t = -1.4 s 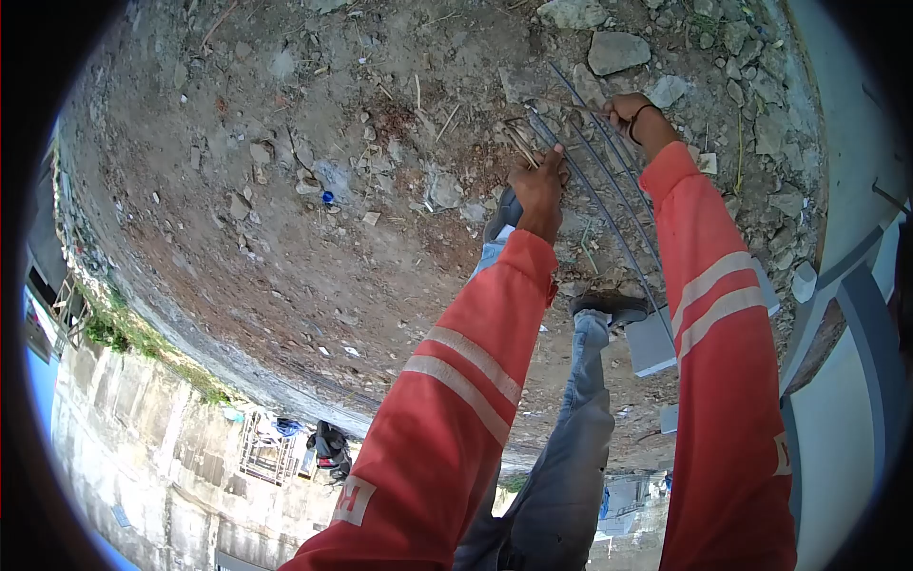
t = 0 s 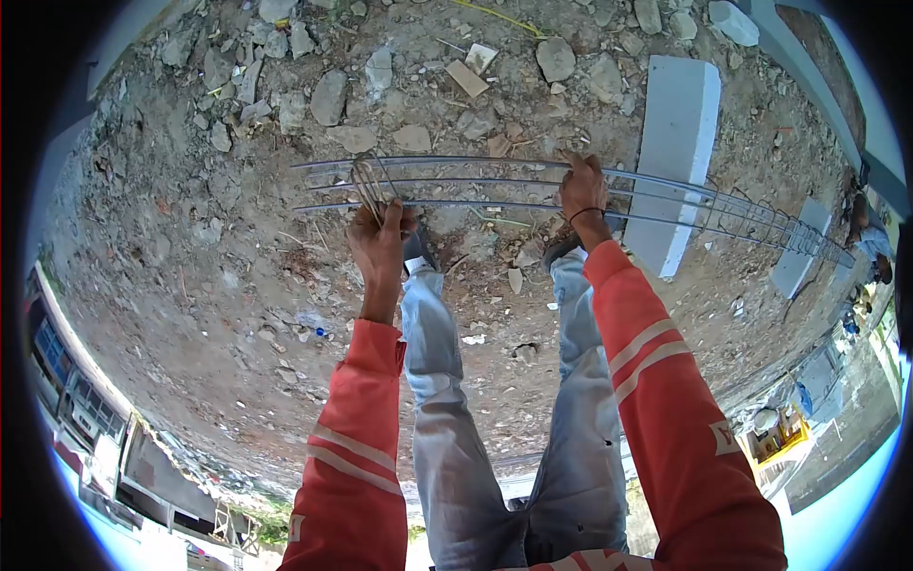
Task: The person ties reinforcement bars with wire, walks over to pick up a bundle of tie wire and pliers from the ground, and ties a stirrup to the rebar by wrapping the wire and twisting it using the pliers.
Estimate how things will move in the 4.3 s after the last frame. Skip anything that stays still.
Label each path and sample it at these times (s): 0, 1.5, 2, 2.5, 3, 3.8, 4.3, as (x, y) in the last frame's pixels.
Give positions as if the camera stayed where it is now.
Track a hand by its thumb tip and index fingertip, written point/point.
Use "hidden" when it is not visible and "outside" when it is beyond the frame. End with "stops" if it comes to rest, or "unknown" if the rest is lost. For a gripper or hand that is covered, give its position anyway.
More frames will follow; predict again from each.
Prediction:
rectangular steel stirrup: (568, 174) (619, 178) (614, 176) (632, 195) (631, 193) (647, 196) (655, 195)
bunch of steel stirrups: (374, 188) (595, 133) (593, 137) (592, 132) stops
left hand: (394, 199)/(399, 209) (586, 154)/(581, 145) (583, 157)/(580, 146) (581, 156)/(579, 143) (581, 154)/(578, 142) (583, 157)/(579, 145) (591, 153)/(585, 145)
right hand: (572, 176)/(569, 158) (640, 206)/(641, 206) (633, 217)/(633, 217) (651, 215)/(648, 218) (650, 214)/(650, 214) (663, 216)/(660, 220) (669, 220)/(672, 218)

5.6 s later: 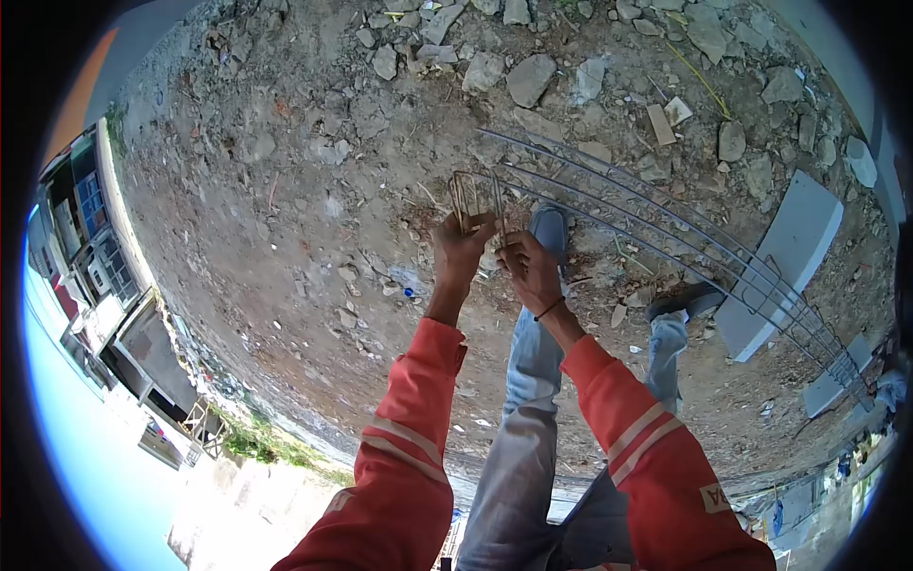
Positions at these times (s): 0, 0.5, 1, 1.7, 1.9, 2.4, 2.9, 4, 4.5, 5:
rectangular steel stirrup: (499, 211) (469, 147) (499, 157) (709, 248) (720, 256) (721, 260) (720, 251) (726, 273) stops
rectangular steel stirrup: hidden hidden hidden hidden hidden hidden hidden (667, 260) (520, 195) (462, 145)
bunch of steel stirrups: (465, 200) (445, 152) (451, 165) (517, 205) (484, 189) (556, 207) (650, 308) (631, 244) (460, 229) (432, 189)
left hand: (495, 221)/(490, 225) (467, 171)/(460, 170) (476, 183)/(470, 182) (515, 205)/(521, 204) (476, 183)/(481, 178) (555, 225)/(551, 203) (649, 316)/(650, 310) (628, 250)/(632, 250) (463, 223)/(463, 229) (442, 180)/(434, 187)
right hand: (505, 249)/(503, 244) (472, 175)/(474, 170) (499, 183)/(504, 181) (692, 271)/(695, 268) (704, 277)/(707, 274) (698, 297)/(705, 295) (709, 270)/(713, 269) (680, 289)/(670, 286) (546, 222)/(538, 223) (477, 125)/(487, 119)

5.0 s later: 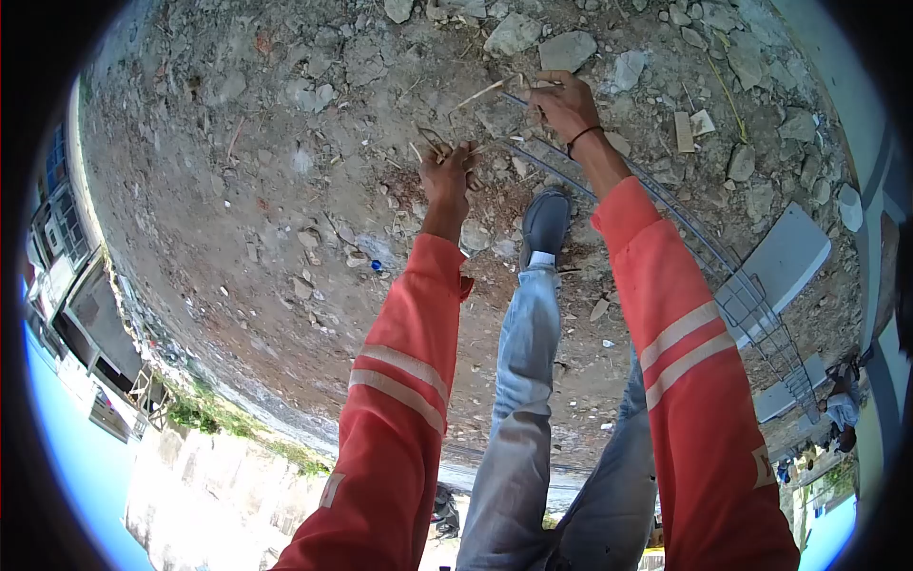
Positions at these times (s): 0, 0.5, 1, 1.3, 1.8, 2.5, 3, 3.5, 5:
rectangular steel stirrup: (494, 107) (505, 104) (500, 110) (507, 116) (541, 131) (647, 216) (664, 232) (667, 244) (667, 241)
bunch of steel stirrups: (445, 153) (481, 153) (487, 159) (482, 161) (501, 165) (604, 246) (567, 252) (482, 161) (611, 182)
left hand: (459, 144)/(447, 150) (491, 143)/(489, 144) (494, 140)/(481, 142) (485, 139)/(486, 141) (514, 151)/(515, 155) (629, 228)/(622, 226) (571, 255)/(571, 242) (479, 165)/(474, 151) (610, 191)/(605, 184)
right hand: (520, 89)/(528, 84) (524, 86)/(531, 73) (517, 75)/(514, 73) (516, 79)/(524, 81) (539, 85)/(555, 85) (661, 174)/(662, 169) (690, 206)/(692, 204) (689, 269)/(693, 260) (647, 290)/(643, 287)

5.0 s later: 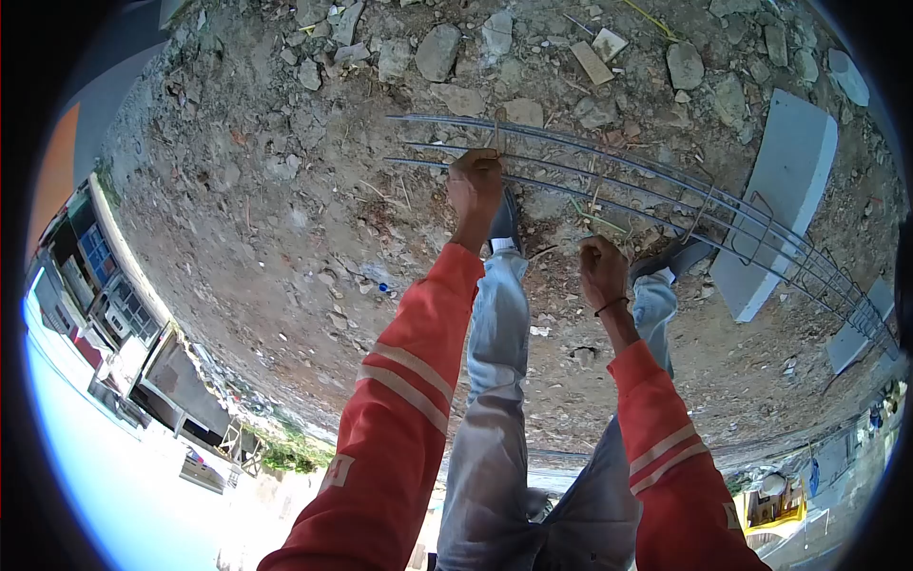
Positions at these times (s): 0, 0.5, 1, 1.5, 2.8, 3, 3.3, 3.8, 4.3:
rectangular steel stirrup: (593, 186) (595, 185) (577, 161) (587, 156) hidden hidden hidden hidden hidden
left hand: (494, 159)/(491, 155) (493, 161)/(481, 155) (494, 165)/(503, 167) (489, 172)/(493, 178) (616, 509)/(628, 486) (655, 538)/(666, 517) (597, 553)/(607, 539) (590, 530)/(586, 525) (774, 492)/(775, 484)
right hand: (587, 247)/(583, 246) (606, 182)/(609, 170) (568, 133)/(561, 130) (598, 144)/(597, 137) (770, 458)/(770, 451) (756, 497)/(758, 491) (633, 506)/(630, 502) (613, 520)/(605, 514) (691, 506)/(687, 501)

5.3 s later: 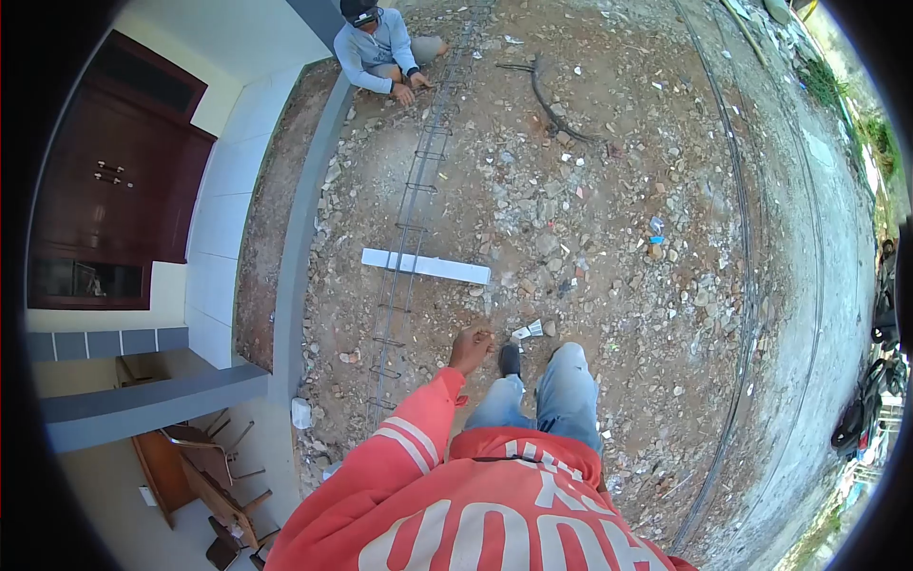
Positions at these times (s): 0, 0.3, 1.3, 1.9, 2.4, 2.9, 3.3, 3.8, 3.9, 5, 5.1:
bundle of tie wire: (546, 108) (546, 108) (555, 112) (566, 78) (558, 61) (631, 52) (589, 6) (517, 35) (515, 41) (524, 113) (520, 105)
single strand of tie wire: hidden hidden hidden hidden hidden hidden hidden hidden (616, 4) outside outside
left hand: (491, 337)/(493, 335) (496, 265)/(496, 265) (608, 294)/(611, 301) (572, 76)/(574, 92) (573, 61)/(576, 60) (603, 124)/(585, 114) (609, 0)/(603, 8) outside/(562, 4) (545, 3)/(555, 6) (537, 88)/(546, 99) (529, 81)/(540, 90)
right hand: (588, 435)/(589, 437) (626, 280)/(626, 282) (572, 133)/(576, 136) (590, 117)/(590, 116) (618, 57)/(604, 77) (631, 24)/(624, 25) (606, 19)/(595, 17) (604, 5)/(601, 10) outside outside outside

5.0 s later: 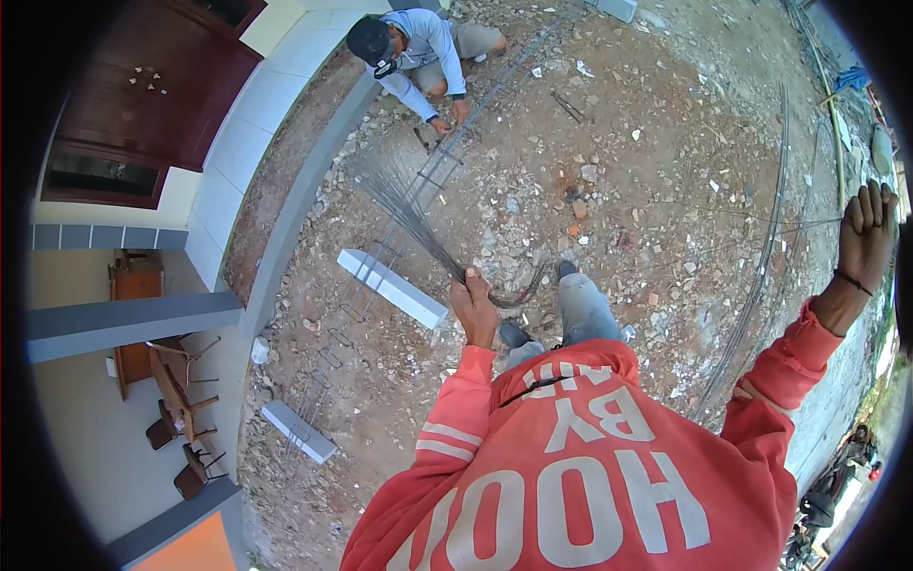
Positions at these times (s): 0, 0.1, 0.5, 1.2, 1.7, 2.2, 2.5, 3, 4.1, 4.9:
bundle of tie wire: (459, 274) (458, 263) (496, 188) (549, 219) (547, 235) (545, 211) (551, 205) (531, 209) (538, 234) (513, 159)
single strand of tie wire: (813, 224) (827, 227) (705, 195) (621, 184) (609, 189) (657, 176) (607, 165) hidden (660, 121) (647, 98)
left hand: (470, 269)/(481, 279) (465, 257)/(478, 267) (498, 186)/(505, 202) (484, 220)/(496, 219) (491, 253)/(498, 250) (490, 231)/(496, 227) (523, 221)/(527, 214) (520, 224)/(524, 220) (460, 266)/(467, 256) (566, 173)/(558, 169)

